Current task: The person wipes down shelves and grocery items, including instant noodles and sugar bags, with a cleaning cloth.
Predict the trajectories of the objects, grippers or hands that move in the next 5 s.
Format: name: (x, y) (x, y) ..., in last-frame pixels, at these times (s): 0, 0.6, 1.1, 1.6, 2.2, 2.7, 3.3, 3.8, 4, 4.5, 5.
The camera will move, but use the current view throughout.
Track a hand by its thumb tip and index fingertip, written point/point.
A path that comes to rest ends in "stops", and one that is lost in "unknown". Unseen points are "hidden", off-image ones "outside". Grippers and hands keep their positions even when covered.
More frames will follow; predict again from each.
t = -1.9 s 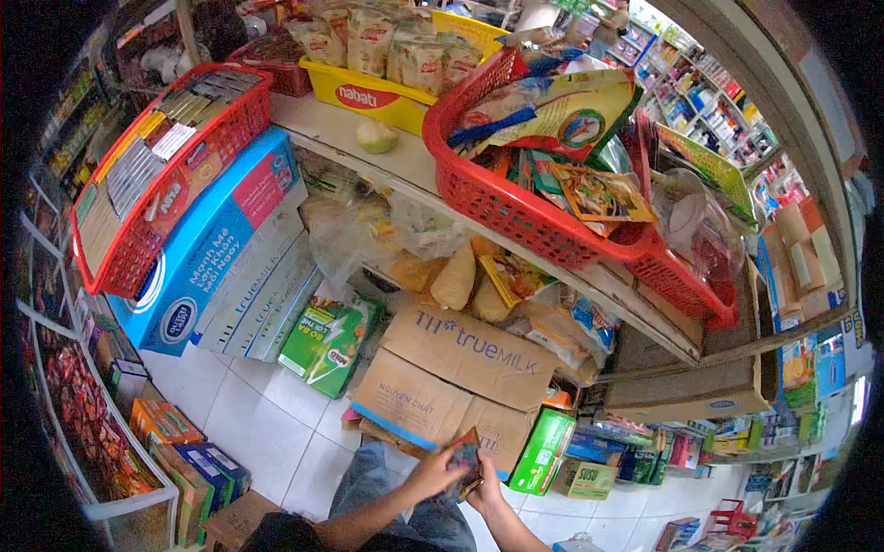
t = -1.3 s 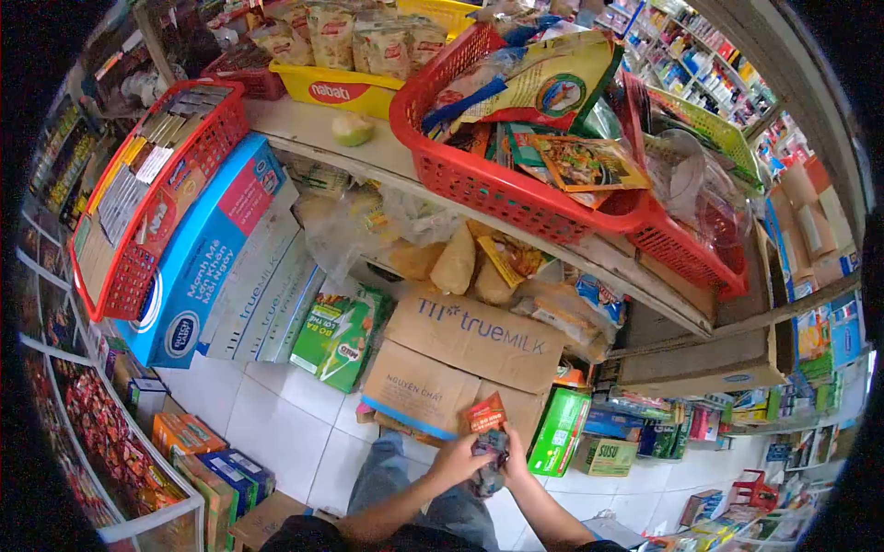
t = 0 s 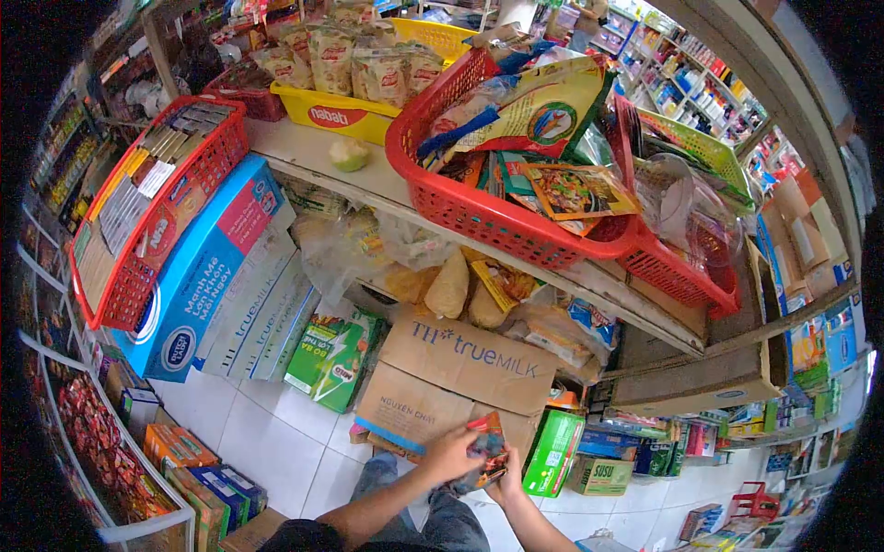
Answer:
dark patterned cleaning cloth: (479, 453) (472, 442) (482, 461) (442, 407) (449, 442) (487, 443) (511, 424) (502, 411) (467, 441) (476, 465) (476, 473)
red seasoning packet with white back: (488, 448) (483, 468) (479, 440) (472, 436) (462, 419) (449, 433) (446, 428) (476, 424) (473, 407) (484, 423) (490, 441)
left hand: (486, 457)/(482, 430) (485, 439)/(474, 415) (489, 460)/(481, 436) (457, 420)/(445, 399) (449, 425)/(458, 421) (445, 433)/(452, 425) (446, 424)/(459, 428) (466, 399)/(492, 409) (459, 393)/(484, 406) (476, 409)/(497, 418) (483, 425)/(498, 434)
right hand: (507, 445)/(487, 448) (497, 453)/(473, 452) (501, 448)/(480, 448) (487, 441)/(469, 441) (449, 448)/(472, 410) (480, 448)/(490, 421) (523, 415)/(525, 401) (497, 402)/(508, 391) (461, 447)/(470, 433) (471, 467)/(478, 451) (470, 485)/(479, 467)

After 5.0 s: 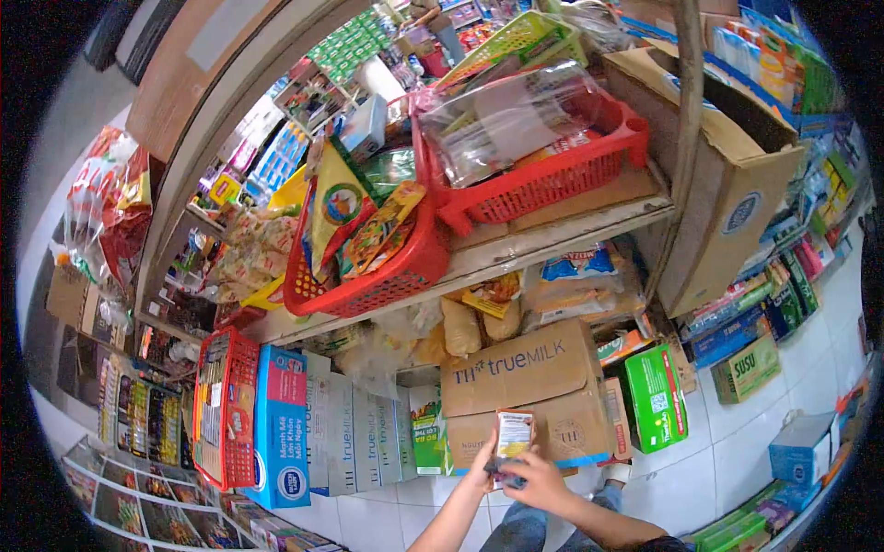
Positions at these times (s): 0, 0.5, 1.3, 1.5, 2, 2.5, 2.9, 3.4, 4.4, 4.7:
dark patterned cleaning cloth: (507, 473) (552, 458) (588, 460) (612, 442) (601, 462) (606, 450) (626, 418) (622, 443) (619, 448) (613, 430)
red seasoning packet with white back: (514, 439) (548, 428) (572, 424) (585, 442) (578, 429) (585, 428) (584, 462) (596, 446) stops
left hand: (492, 430)/(525, 428) (534, 416)/(561, 418) (554, 409)/(578, 408) (577, 428)/(590, 432) (562, 417)/(582, 422) (573, 414)/(590, 416) (578, 442)/(583, 444) (589, 429)/(603, 437) (592, 429)/(611, 440) (578, 427)/(601, 433)
right hand: (507, 486)/(506, 468) (551, 474)/(553, 454) (582, 460)/(590, 439) (608, 434)/(616, 417) (596, 456)/(603, 437) (597, 446)/(603, 429) (621, 414)/(628, 396) (623, 436)/(629, 419) (620, 442)/(626, 423) (609, 446)/(614, 421)

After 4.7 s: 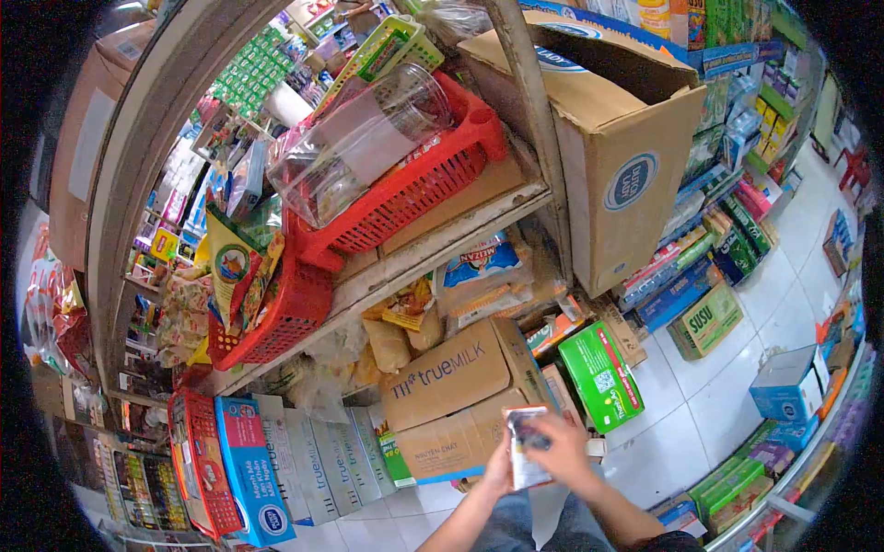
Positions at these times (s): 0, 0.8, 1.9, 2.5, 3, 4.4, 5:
dark patterned cleaning cloth: (530, 433) (523, 460) (577, 418) (583, 401) (579, 418) (538, 392) (496, 450)
red seasoning packet with white back: (528, 447) (514, 445) (559, 416) (556, 420) (546, 427) (520, 421) (502, 410)
left hand: (501, 430)/(533, 430) (485, 435)/(520, 432) (543, 402)/(571, 404) (535, 407)/(565, 404) (521, 412)/(561, 412) (501, 403)/(509, 384) (473, 405)/(507, 388)
right hand: (530, 449)/(528, 424) (518, 478)/(517, 455) (565, 431)/(570, 411) (574, 398)/(583, 381) (573, 415)/(580, 399) (525, 399)/(535, 380) (487, 470)/(488, 452)

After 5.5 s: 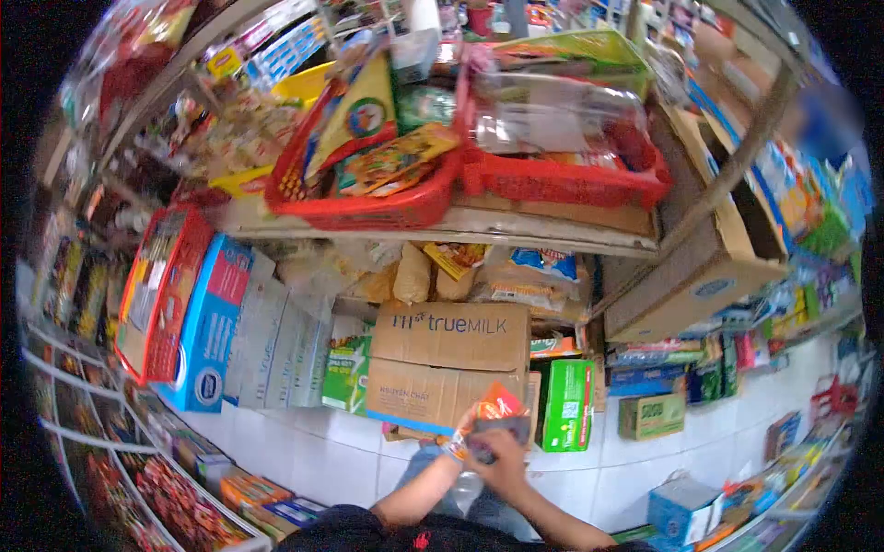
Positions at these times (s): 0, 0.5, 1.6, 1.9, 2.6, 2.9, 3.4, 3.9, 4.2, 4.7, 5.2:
dark patterned cleaning cloth: (497, 436) (372, 433) (289, 323) (258, 386) (220, 409) (226, 412) (221, 413) (293, 388) (388, 437) (392, 395) (559, 458)
red seasoning packet with white back: (485, 418) (354, 371) (289, 161) hidden hidden hidden hidden hidden hidden hidden hidden
orange seasoning packet: hidden hidden hidden hidden hidden hidden (312, 119) (280, 343) (377, 418) (493, 425) (548, 419)
left hand: (480, 405)/(512, 403) (332, 361)/(351, 332) (317, 333)/(293, 282) (266, 386)/(246, 364) (222, 403)/(205, 391) (228, 407)/(211, 393) (223, 410)/(205, 394) (278, 374)/(281, 358) (361, 391)/(397, 390) (414, 414)/(385, 362) (553, 473)/(572, 456)
right hand: (473, 454)/(479, 437) (369, 452)/(366, 431) (284, 318)/(289, 282) (308, 187)/(315, 177) (323, 190)/(324, 185) (306, 178)/(311, 166) (310, 129)/(314, 118) (297, 320)/(296, 311) (403, 402)/(407, 367) (524, 428)/(512, 411) (602, 438)/(589, 398)

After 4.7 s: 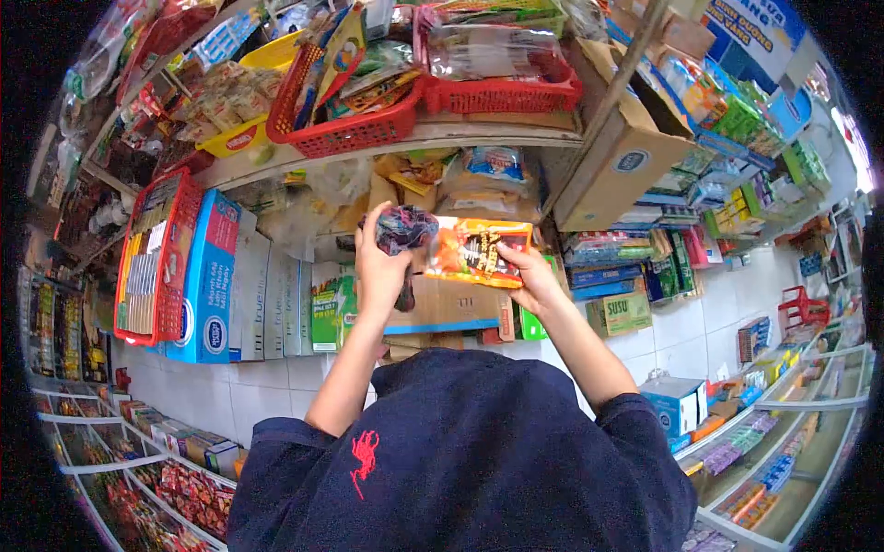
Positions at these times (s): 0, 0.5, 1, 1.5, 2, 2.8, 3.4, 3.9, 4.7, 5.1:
dark patterned cleaning cloth: (402, 235) (533, 255) (562, 252) (525, 241) (471, 264) (440, 245) (522, 247) (463, 265) (314, 397) (301, 377)
orange seasoning packet: (479, 250) (518, 235) (551, 248) (549, 252) (505, 287) (496, 272) (539, 261) (532, 269) (381, 77) hidden
left hand: (420, 247)/(394, 210) (533, 274)/(542, 248) (554, 257)/(549, 236) (522, 256)/(519, 235) (466, 230)/(478, 235) (459, 249)/(438, 209) (526, 270)/(522, 241) (471, 269)/(462, 252) (306, 390)/(303, 387) (292, 370)/(287, 364)
right hand: (502, 244)/(491, 239) (560, 241)/(544, 220) (560, 288)/(569, 234) (545, 292)/(567, 232) (526, 312)/(521, 287) (525, 273)/(524, 238) (568, 261)/(563, 235) (572, 272)/(566, 245) (398, 44)/(399, 46) (374, 200)/(370, 178)

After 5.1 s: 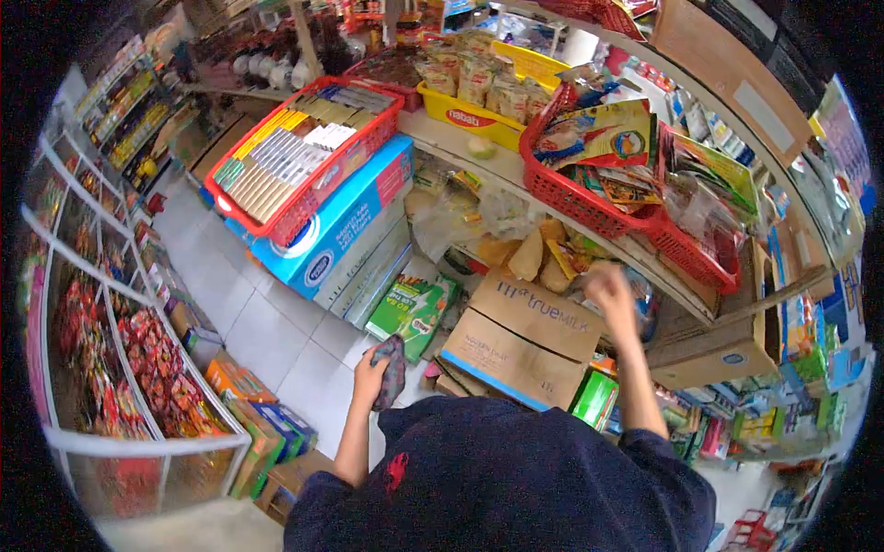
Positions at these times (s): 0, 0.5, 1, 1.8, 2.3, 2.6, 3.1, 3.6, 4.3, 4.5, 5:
dark patterned cleaning cloth: (389, 368) (487, 424) (343, 450) (179, 397) (123, 356) (101, 354) (107, 356) (110, 369) (108, 364) (104, 334) (108, 350)
left hand: (387, 359)/(380, 347) (487, 433)/(465, 403) (340, 463)/(311, 442) (180, 400)/(181, 395) (128, 366)/(116, 365) (108, 362)/(95, 356) (111, 355)/(103, 354) (111, 357)/(106, 368) (111, 359)/(104, 369) (102, 335)/(101, 349) (123, 359)/(116, 372)
right hand: (593, 288)/(599, 268) (500, 437)/(492, 401) (351, 444)/(329, 426) (182, 384)/(168, 386) (137, 335)/(130, 335) (135, 325)/(134, 332) (108, 267)/(109, 270) (98, 276)/(96, 273) (118, 281)/(113, 281) (113, 306)/(106, 310) (113, 344)/(106, 349)

